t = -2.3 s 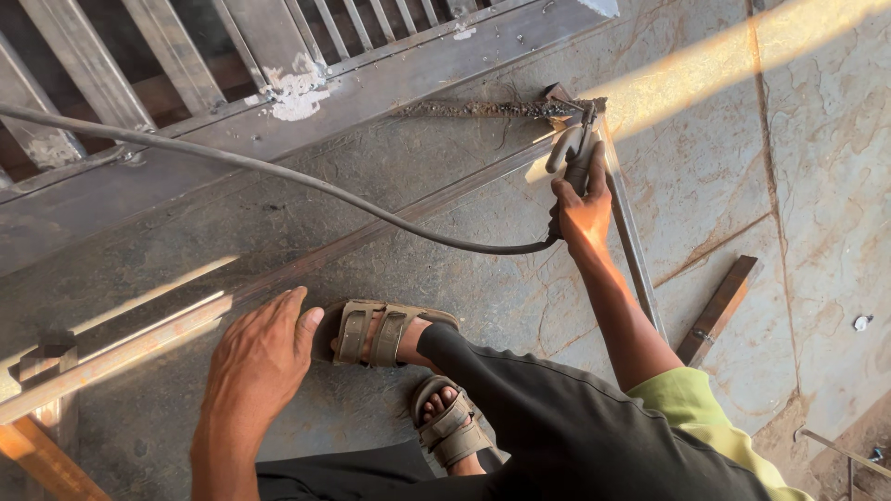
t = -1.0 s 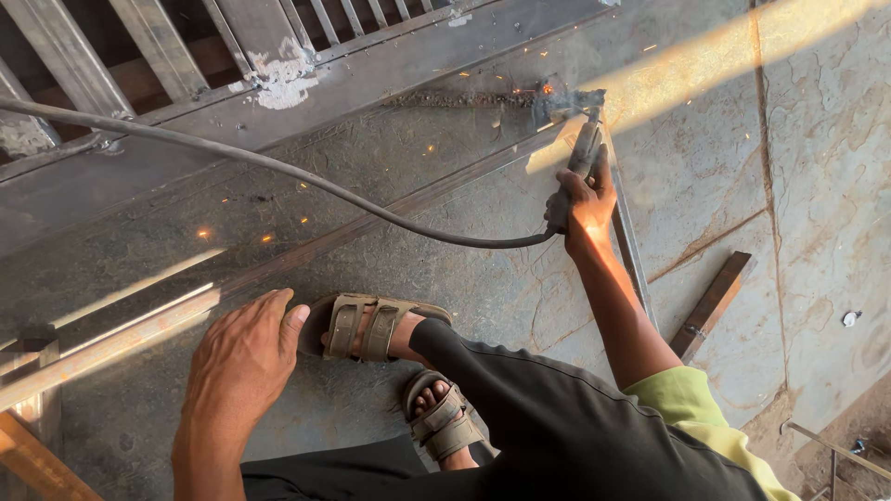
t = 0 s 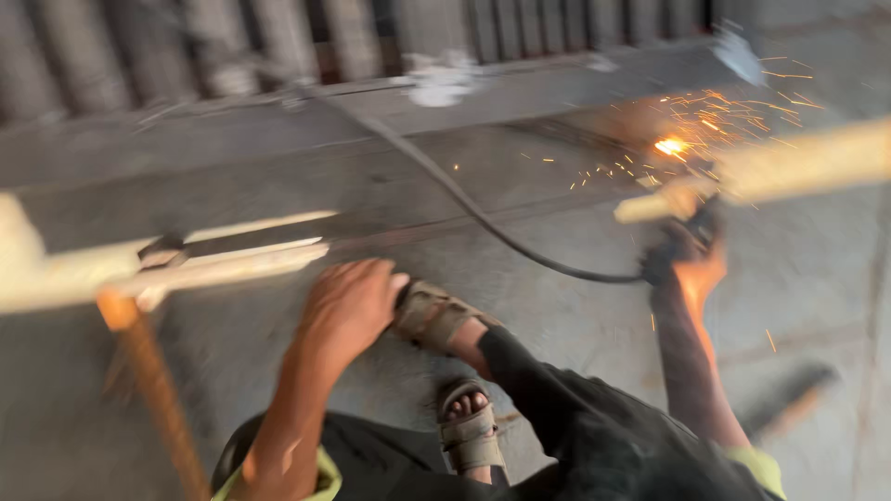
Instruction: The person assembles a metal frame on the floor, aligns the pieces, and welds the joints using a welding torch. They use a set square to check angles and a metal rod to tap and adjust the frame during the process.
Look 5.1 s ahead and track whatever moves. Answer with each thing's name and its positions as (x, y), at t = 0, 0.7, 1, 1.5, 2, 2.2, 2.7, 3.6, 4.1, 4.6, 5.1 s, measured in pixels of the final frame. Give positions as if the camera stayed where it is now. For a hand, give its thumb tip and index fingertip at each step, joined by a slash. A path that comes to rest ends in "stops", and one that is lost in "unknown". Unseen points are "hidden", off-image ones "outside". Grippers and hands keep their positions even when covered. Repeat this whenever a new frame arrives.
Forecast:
welding electrode holder with cable: (692, 230) (333, 212) (222, 221) (220, 191) (215, 191) (216, 190) (216, 191) (171, 230) (162, 252) (166, 255) (166, 233)
rusty metal tube frame: (320, 248) (320, 248) (220, 362) (230, 347) (235, 382) (237, 391) (243, 375) (244, 349) (244, 336) (243, 335) (235, 345)
left hand: (399, 274)/(386, 275) (185, 318)/(178, 326) (172, 353)/(141, 361) (153, 284)/(93, 272) (144, 284)/(103, 261) (143, 285)/(105, 261) (119, 262)/(118, 250) (147, 284)/(187, 251) (137, 270)/(196, 242) (136, 270)/(203, 250) (143, 282)/(102, 275)
right hand: (671, 232)/(707, 213) (346, 238)/(304, 175) (257, 218)/(216, 222) (269, 200)/(223, 203) (264, 201)/(221, 204) (267, 200)/(224, 201) (267, 200)/(221, 201) (215, 241)/(151, 212) (200, 270)/(149, 230) (204, 274)/(157, 234) (202, 254)/(155, 211)

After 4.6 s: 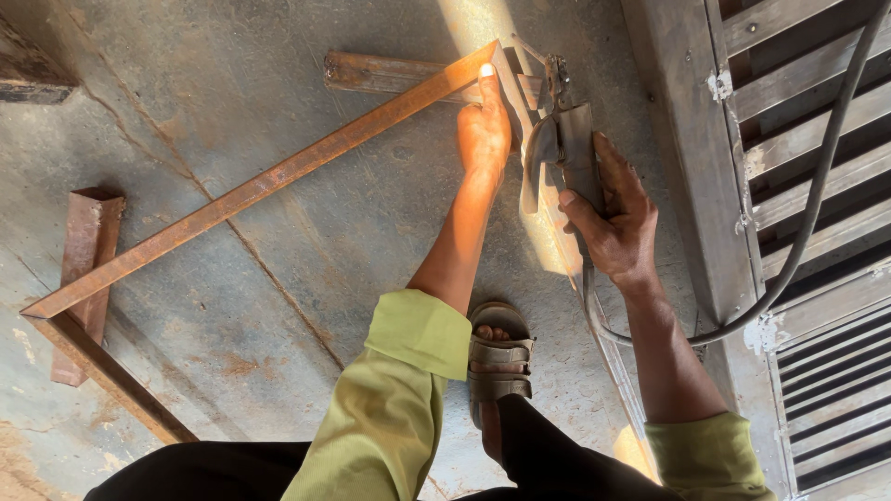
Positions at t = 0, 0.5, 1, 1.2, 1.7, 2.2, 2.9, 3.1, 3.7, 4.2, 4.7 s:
welding electrode holder with cable: (576, 150) (600, 144) (598, 138) (599, 138) (604, 138) (595, 147) (573, 149) (576, 145) (585, 142) (596, 137) (600, 107)
left hand: (487, 68)/(509, 124) (477, 81)/(487, 41) (485, 76)/(496, 35) (481, 81)/(496, 38) (497, 114)/(490, 124) (477, 65)/(519, 97) (483, 65)/(511, 114) (484, 67)/(509, 117) (512, 79)/(511, 134) (493, 85)/(479, 64) (481, 69)/(478, 63)
right hand: (565, 196)/(602, 138) (583, 186)/(626, 130) (582, 181)/(624, 124) (584, 182)/(626, 126) (588, 183)/(631, 128) (581, 187)/(622, 132) (566, 193)/(600, 134) (567, 189)/(601, 130) (574, 185)/(610, 129) (587, 177)/(623, 125) (596, 159)/(609, 104)

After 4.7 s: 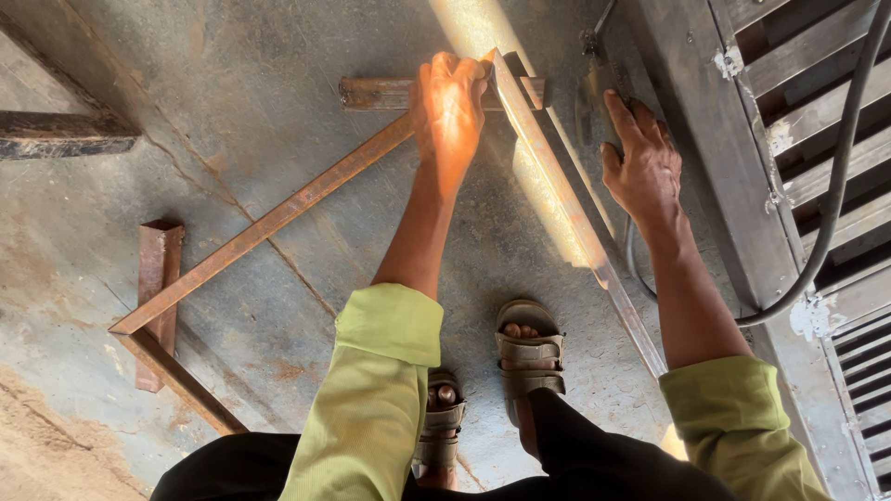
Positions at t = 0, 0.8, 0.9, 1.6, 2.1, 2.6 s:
welding electrode holder with cable: (607, 97) (581, 135) (575, 138) (569, 139) (570, 142) (579, 139)
left hand: (482, 77)/(478, 72) (537, 109)/(465, 68) (536, 110)/(462, 70) (537, 107)/(456, 68) stops
right hand: (609, 150)/(615, 94) (585, 182)/(606, 117) (584, 185)/(603, 121) (581, 189)/(597, 122) (578, 190)/(594, 124) (589, 184)/(607, 118)

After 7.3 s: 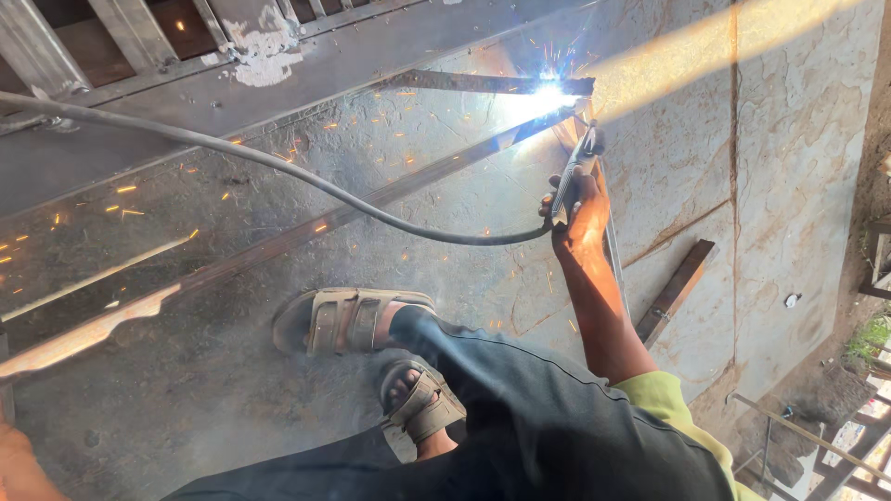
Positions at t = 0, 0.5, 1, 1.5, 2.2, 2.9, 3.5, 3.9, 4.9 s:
welding electrode holder with cable: (574, 178) (574, 175) (572, 169) (577, 180) (578, 181) (590, 154) (143, 307) (59, 312) outside
rusty metal tube frame: (278, 246) (278, 246) (278, 246) (316, 224) (309, 230) (248, 258) outside outside outside
right hand: (577, 172)/(587, 156) (564, 188)/(606, 163) (563, 187)/(601, 161) (564, 192)/(599, 169) (573, 187)/(595, 168) (557, 193)/(617, 146) (191, 338)/(123, 286) (117, 312)/(13, 290) (29, 348)/outside

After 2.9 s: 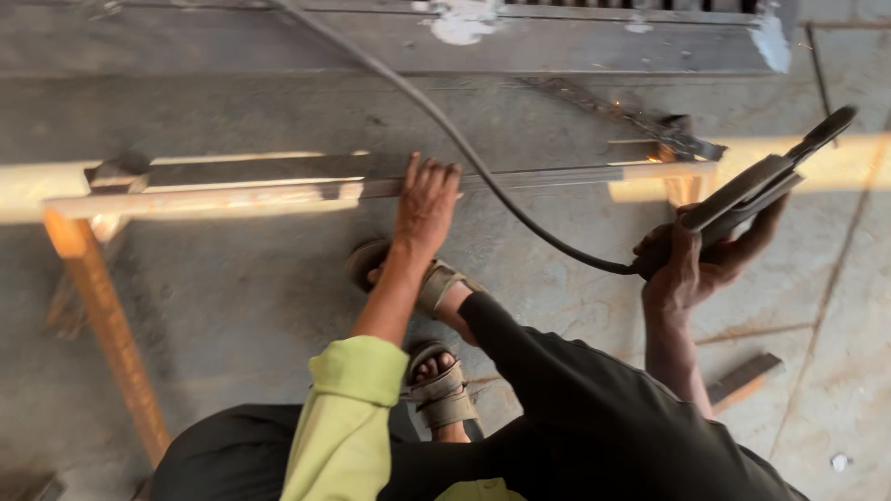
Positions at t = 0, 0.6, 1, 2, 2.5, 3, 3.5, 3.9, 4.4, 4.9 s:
welding electrode holder with cable: (735, 199) (299, 183) (212, 169) (137, 163) (119, 155) (123, 149) (123, 159) (125, 197) (110, 211) (107, 212)
rusty metal tube frame: (362, 189) (84, 374) (93, 360) (119, 343) (137, 342) (144, 360) (141, 321) (140, 330) (146, 329) (152, 324)
left hand: (458, 189)/(456, 164) (224, 208)/(158, 236) (153, 198)/(62, 267) (165, 198)/(56, 268) (98, 214)/(49, 189) (93, 215)/(42, 191) (118, 201)/(44, 227) (150, 197)/(45, 275) (161, 215)/(46, 277) (151, 213)/(53, 273)
right hand: (686, 225)/(766, 200) (325, 222)/(302, 152) (260, 183)/(200, 129) (181, 185)/(118, 121) (170, 183)/(106, 114) (178, 183)/(116, 114) (173, 193)/(114, 123) (160, 215)/(109, 156) (146, 233)/(101, 175) (151, 229)/(97, 179)

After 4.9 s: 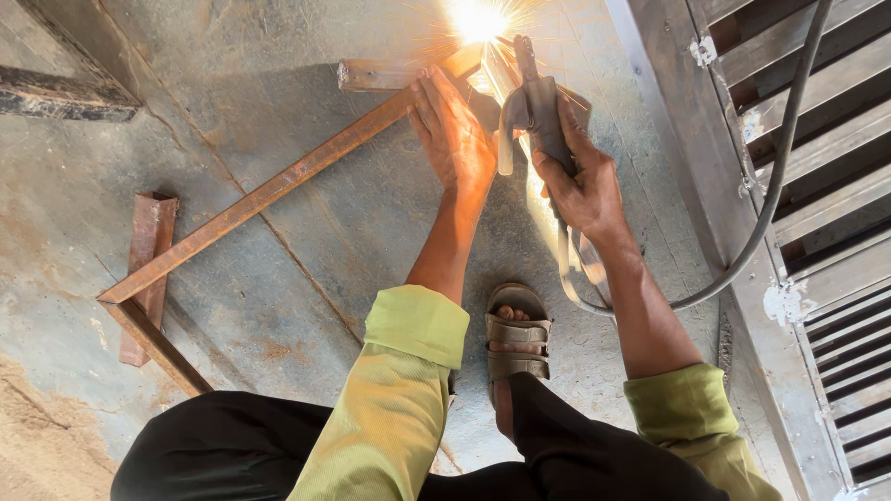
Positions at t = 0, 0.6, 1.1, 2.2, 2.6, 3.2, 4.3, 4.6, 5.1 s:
welding electrode holder with cable: (543, 120) (545, 124) (579, 121) (618, 210) (603, 211) stops
rusty metal tube frame: (354, 136) (354, 136) (356, 137) (351, 136) (351, 136) (351, 136) (362, 148) (366, 151) (371, 146)
silver triangular set square: hidden hidden hidden hidden outside (423, 192) (466, 130) stops
left hand: (504, 122)/(430, 72) (496, 127)/(435, 73) (532, 128)/(428, 72) outside outside (395, 207)/(401, 206) (303, 202)/(312, 147) (280, 212)/(283, 166) (235, 235)/(241, 197)
right hand: (540, 159)/(565, 100) (538, 159)/(564, 97) (572, 158)/(605, 102) (594, 224)/(643, 175) (611, 258)/(649, 222) (438, 252)/(428, 224) (455, 152)/(451, 149) stops

